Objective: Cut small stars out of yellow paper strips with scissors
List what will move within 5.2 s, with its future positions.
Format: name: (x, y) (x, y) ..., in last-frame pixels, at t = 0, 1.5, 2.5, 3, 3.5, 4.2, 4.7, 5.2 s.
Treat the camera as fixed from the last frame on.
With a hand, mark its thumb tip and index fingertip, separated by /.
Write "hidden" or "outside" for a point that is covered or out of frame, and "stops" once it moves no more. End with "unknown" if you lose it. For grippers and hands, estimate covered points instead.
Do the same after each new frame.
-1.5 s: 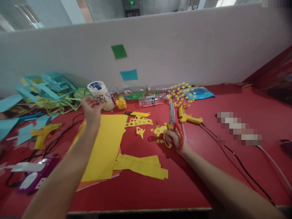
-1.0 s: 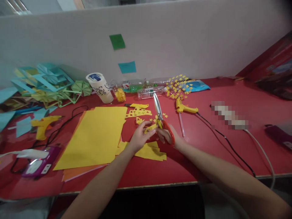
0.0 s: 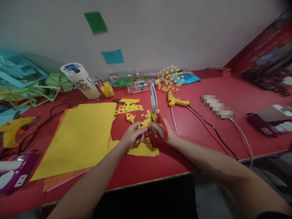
red-handled scissors: (157, 114) (146, 128) stops
small yellow paper strip: (145, 123) (118, 113) (118, 113) (118, 114) (118, 114) (117, 113) (117, 113) (119, 113)
left hand: (148, 126)/(147, 127) (121, 114)/(123, 117) (121, 114)/(123, 117) (122, 114)/(123, 117) (122, 114)/(123, 117) (122, 114)/(123, 118) (119, 113)/(119, 116) (122, 115)/(121, 120)
right hand: (146, 121)/(153, 124) (141, 138)/(154, 138) (142, 136)/(151, 138) stops

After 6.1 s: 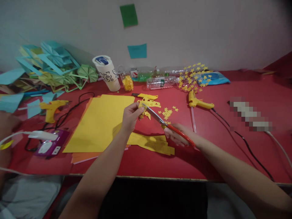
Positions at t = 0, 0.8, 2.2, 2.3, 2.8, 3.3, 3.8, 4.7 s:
left hand: (144, 108)/(142, 112) (144, 108)/(143, 112) (140, 108)/(136, 107) (140, 108)/(137, 107) (138, 104)/(137, 103) (147, 106)/(148, 113) (141, 103)/(139, 108) (140, 104)/(139, 107)

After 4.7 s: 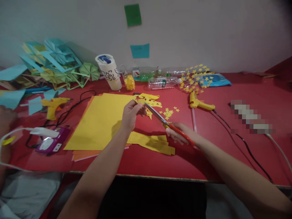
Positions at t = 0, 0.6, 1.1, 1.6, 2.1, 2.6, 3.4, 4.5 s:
small yellow paper strip: (141, 102) (141, 102) (141, 103) (141, 103) (141, 103) (139, 105) stops
left hand: (142, 103)/(141, 106) (142, 105)/(141, 107) (142, 105)/(140, 108) (142, 106)/(141, 108) (141, 106)/(140, 108) (145, 106)/(145, 109) (145, 108)/(144, 111) (145, 108)/(144, 112)

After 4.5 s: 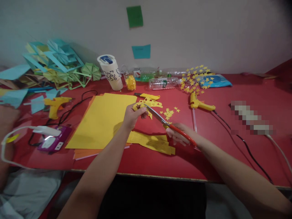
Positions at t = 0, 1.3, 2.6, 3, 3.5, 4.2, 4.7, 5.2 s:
small yellow paper strip: (139, 105) (141, 100) (143, 100) (143, 100) stops
left hand: (146, 108)/(145, 112) (142, 105)/(138, 106) (142, 104)/(142, 109) (143, 105)/(143, 109) (143, 105)/(144, 109) (142, 106)/(142, 110) (141, 106)/(142, 110) (143, 106)/(144, 111)

